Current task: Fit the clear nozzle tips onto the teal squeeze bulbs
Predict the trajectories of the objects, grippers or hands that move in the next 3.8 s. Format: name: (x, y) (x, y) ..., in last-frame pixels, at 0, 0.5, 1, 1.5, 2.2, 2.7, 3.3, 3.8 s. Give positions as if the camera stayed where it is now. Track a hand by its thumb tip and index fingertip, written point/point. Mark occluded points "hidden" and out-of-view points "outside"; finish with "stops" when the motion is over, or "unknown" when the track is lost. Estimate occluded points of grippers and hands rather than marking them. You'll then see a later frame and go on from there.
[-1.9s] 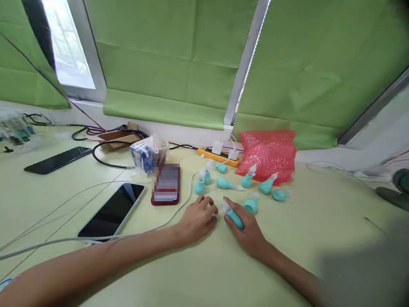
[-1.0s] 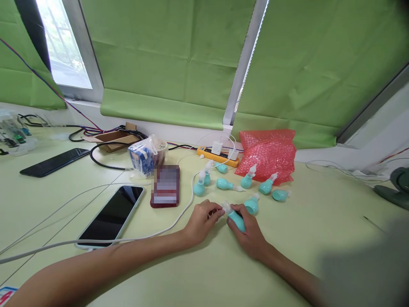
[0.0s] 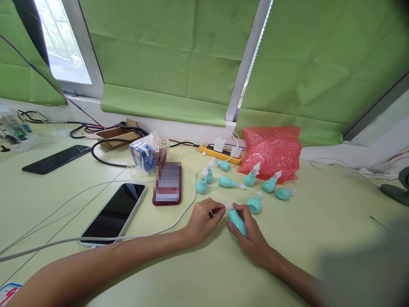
teal squeeze bulb: (238, 223) (240, 225) (241, 226) (238, 224) (243, 221) (241, 217) (240, 236) (244, 210)
left hand: (225, 209)/(227, 213) (229, 212)/(225, 209) (228, 209)/(230, 211) (225, 209)/(227, 215) (220, 209)/(222, 214) (216, 203)/(220, 205) (235, 216)/(219, 234) (229, 206)/(217, 209)
right hand: (229, 222)/(231, 209) (232, 221)/(233, 209) (234, 221)/(233, 211) (230, 221)/(232, 210) (238, 212)/(236, 204) (235, 214)/(233, 202) (227, 234)/(231, 230) (241, 208)/(236, 200)

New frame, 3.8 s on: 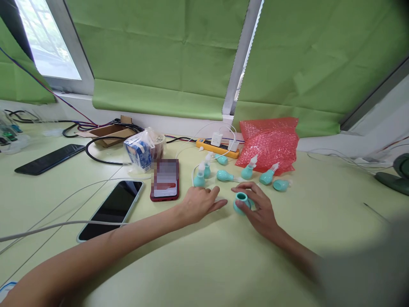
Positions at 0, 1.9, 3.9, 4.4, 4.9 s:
teal squeeze bulb: (242, 203) (234, 198) stops
teal squeeze bulb: (251, 197) (251, 197) (251, 197) (251, 197) (259, 205)
right hand: (237, 201)/(233, 193) (255, 198)/(249, 184) unknown

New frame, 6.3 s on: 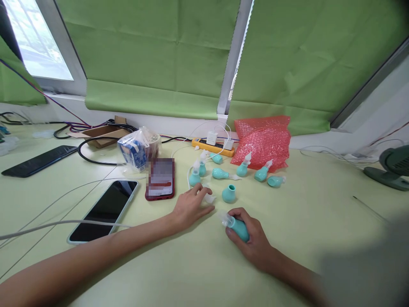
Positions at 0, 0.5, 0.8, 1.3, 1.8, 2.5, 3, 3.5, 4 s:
teal squeeze bulb: (240, 229) (237, 225) (235, 225) (237, 229) (231, 233) (232, 236) stops
clear plastic nozzle: (228, 221) (225, 213) stops
left hand: (212, 204)/(210, 195) (226, 220)/(220, 225) (222, 216)/(222, 226) (223, 222)/(227, 220) (221, 216)/(221, 218) (221, 216)/(218, 211) (217, 214)/(223, 214) (216, 214)/(221, 214) (215, 213)/(218, 216)
right hand: (229, 229)/(228, 220) (226, 222)/(226, 217) (226, 224)/(227, 220) (224, 226)/(233, 224) (223, 228)/(229, 225) (228, 220)/(230, 220) stops

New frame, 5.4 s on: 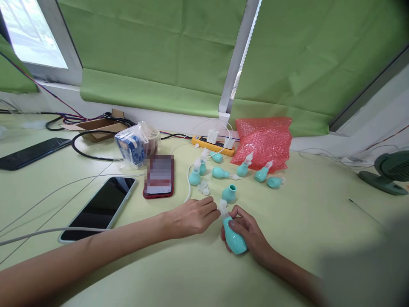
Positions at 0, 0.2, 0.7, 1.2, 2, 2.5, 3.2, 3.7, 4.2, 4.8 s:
teal squeeze bulb: (235, 238) (235, 239) (238, 238) (235, 241) (234, 237) (239, 236) (237, 249) (252, 227) (246, 195) (247, 197)
clear plastic nozzle: (224, 211) (225, 212) (226, 213) (226, 214) (226, 212) (230, 213) (219, 236) (220, 217) (213, 201) (213, 200)
clear plastic nozzle: (233, 177) (233, 177) (233, 177) (233, 177) (233, 177) (233, 177) (233, 177) (233, 177) (233, 177) (236, 186)
left hand: (214, 214)/(215, 217) (216, 216)/(213, 220) (224, 218)/(222, 216) (221, 217)/(227, 220) (218, 216)/(220, 218) (221, 210)/(218, 213) (230, 235)/(217, 232) (223, 210)/(211, 223) (208, 207)/(210, 196) (224, 251)/(234, 229)
right hand: (228, 218)/(236, 221) (228, 220)/(236, 221) (233, 221)/(236, 223) (232, 223)/(236, 226) (231, 220)/(233, 226) (237, 219)/(238, 221) (220, 245)/(222, 244) (245, 227)/(241, 220) (248, 191)/(244, 184) (228, 176)/(222, 170)

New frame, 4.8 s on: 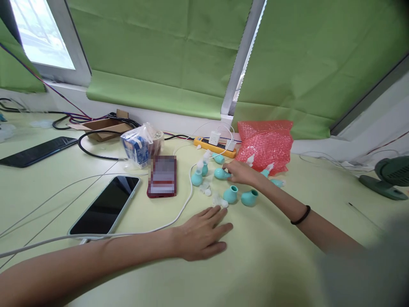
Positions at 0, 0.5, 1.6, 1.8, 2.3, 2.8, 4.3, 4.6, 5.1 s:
teal squeeze bulb: (222, 174) (279, 199) (242, 227) (245, 227) (242, 227) (238, 235) (243, 239) (252, 249) (266, 179)
clear plastic nozzle: (240, 189) (243, 199) (223, 220) (226, 220) (223, 221) (220, 227) (224, 245) (232, 271) (218, 245)
left hand: (226, 249)/(235, 229) (220, 223)/(223, 210) (220, 221)/(226, 209) (224, 222)/(227, 217) (222, 220)/(220, 223) (214, 222)/(212, 229) (235, 263)/(220, 248) (234, 293)/(227, 265) (208, 215)/(213, 203)
right hand: (230, 177)/(224, 171) (256, 206)/(261, 191) (230, 227)/(235, 219) (231, 227)/(237, 220) (229, 228)/(236, 221) (227, 236)/(231, 227) (231, 247)/(233, 241) (248, 247)/(240, 243) (267, 179)/(269, 171)

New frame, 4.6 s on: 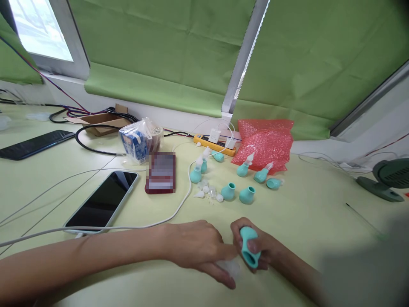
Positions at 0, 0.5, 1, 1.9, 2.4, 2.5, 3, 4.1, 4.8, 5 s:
teal squeeze bulb: (250, 246) (265, 176) (240, 179) stops
teal squeeze bulb: (196, 176) (196, 176) (195, 175) (194, 174) (225, 193) (234, 217) (246, 243) (235, 224) (232, 225) (231, 226)
teal squeeze bulb: (203, 166) (203, 166) (203, 166) (204, 170) (208, 174) stops
clear plastic nozzle: (229, 268) (215, 241) (205, 222) (205, 222) (205, 222) (205, 222) (205, 222) hidden hidden hidden
clear plastic nozzle: (199, 163) (199, 163) hidden hidden (227, 166) (241, 191) (231, 236) (222, 216) (221, 211) (220, 211)
left hand: (231, 290)/(224, 262) (206, 212)/(211, 200) (209, 168)/(207, 152) (202, 175)/(199, 164) (232, 200)/(228, 180) (240, 230)/(237, 206) (232, 251)/(219, 245) (216, 214)/(222, 204) (218, 213)/(216, 214) (216, 213)/(215, 215)
right hand: (246, 245)/(238, 241) (267, 177)/(269, 169) (243, 177)/(251, 179) (253, 177)/(259, 179) (242, 206)/(246, 180) (241, 212)/(236, 188) (234, 242)/(224, 229) (224, 222)/(222, 218) stops

